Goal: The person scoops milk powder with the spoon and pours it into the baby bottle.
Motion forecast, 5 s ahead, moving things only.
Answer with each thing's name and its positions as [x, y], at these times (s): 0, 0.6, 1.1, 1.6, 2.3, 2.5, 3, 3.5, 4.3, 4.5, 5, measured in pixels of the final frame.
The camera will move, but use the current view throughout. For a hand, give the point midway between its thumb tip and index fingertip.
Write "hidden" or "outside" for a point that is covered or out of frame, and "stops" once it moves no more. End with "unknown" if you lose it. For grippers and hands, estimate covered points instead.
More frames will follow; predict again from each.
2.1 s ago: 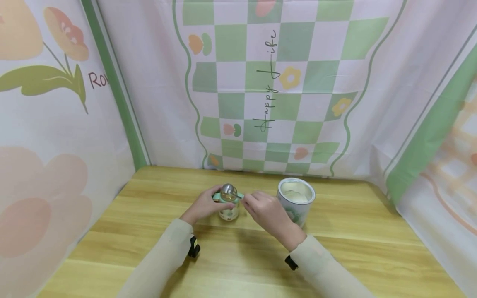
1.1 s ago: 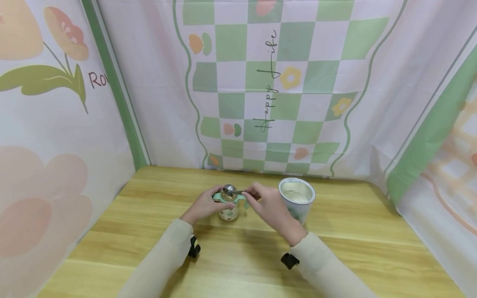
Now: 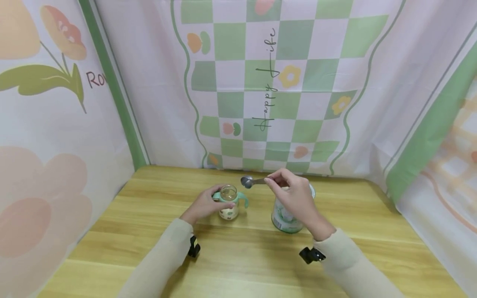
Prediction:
metal measuring spoon: [253, 181] [276, 175] [295, 177] [301, 182] [301, 189] [301, 192] [301, 194] [300, 194] [299, 197] [299, 197] [295, 196]
left hand: [241, 194] [242, 195] [245, 189] [258, 182] [288, 188] [293, 188] [299, 188] [304, 190] [306, 193] stops
right hand: [277, 182] [302, 175] [321, 175] [325, 181] [322, 187] [321, 187] [318, 187] [313, 192] [310, 195] [309, 197] [305, 194]

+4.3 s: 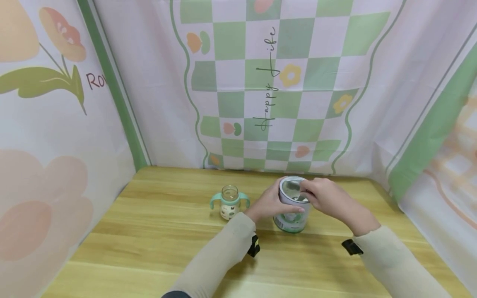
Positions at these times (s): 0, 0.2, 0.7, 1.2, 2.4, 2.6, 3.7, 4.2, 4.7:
metal measuring spoon: [300, 197] [300, 197] [296, 196] [295, 193] [298, 189] [301, 188] [306, 186] [305, 184] [302, 181]
right hand: [312, 195] [311, 197] [307, 194] [308, 188] [322, 182] [327, 181] [334, 179] [333, 177] [330, 174]

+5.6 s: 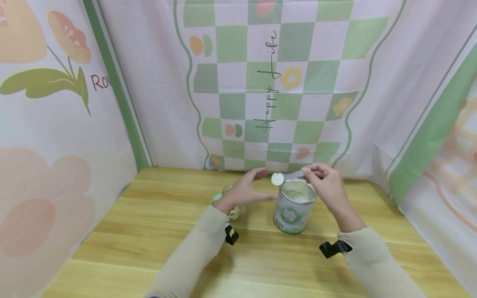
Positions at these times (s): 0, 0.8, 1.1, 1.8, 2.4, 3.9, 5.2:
metal measuring spoon: [285, 176] [260, 177] [251, 179] [239, 183] [237, 189] stops
left hand: [281, 182] [256, 184] [249, 190] [244, 196] stops
right hand: [313, 170] [285, 170] [275, 172] [261, 176] [256, 183] [254, 201] [255, 191]

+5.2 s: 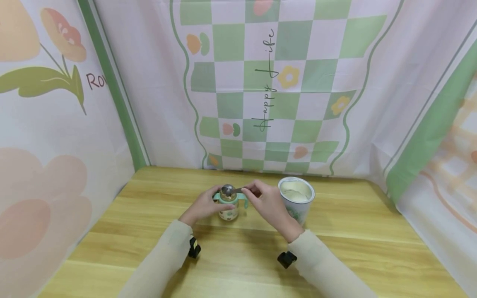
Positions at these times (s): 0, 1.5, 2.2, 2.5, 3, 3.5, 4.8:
metal measuring spoon: [233, 190] [253, 181] [281, 175] [291, 177] [303, 183] [303, 187] [295, 195]
left hand: [241, 195] [243, 196] [248, 185] [254, 181] [269, 181] [286, 188] [306, 194]
right hand: [253, 190] [276, 177] [306, 171] [317, 173] [328, 179] [323, 184] [308, 190]

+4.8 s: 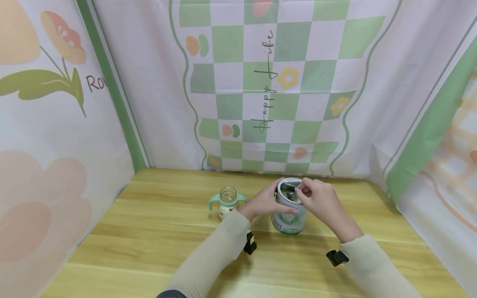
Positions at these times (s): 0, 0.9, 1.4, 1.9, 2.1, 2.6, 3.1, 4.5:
metal measuring spoon: [295, 195] [289, 195] [288, 195] [293, 194] [295, 192] [296, 191] [298, 190] [302, 187]
right hand: [307, 191] [300, 195] [299, 195] [308, 188] [312, 186] [321, 185] [323, 185] [330, 180]

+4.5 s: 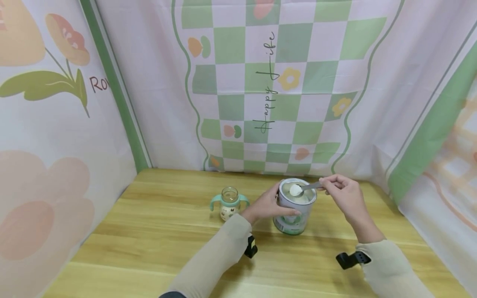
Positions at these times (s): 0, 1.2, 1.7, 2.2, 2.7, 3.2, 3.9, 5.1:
metal measuring spoon: [303, 188] [293, 180] [279, 179] [264, 180] [251, 182] [243, 183] [237, 187] [234, 193]
left hand: [307, 196] [289, 187] [277, 183] [259, 180] [247, 186] [245, 195] stops
right hand: [331, 181] [320, 173] [306, 172] [290, 172] [276, 174] [266, 175] [259, 179] [251, 190]

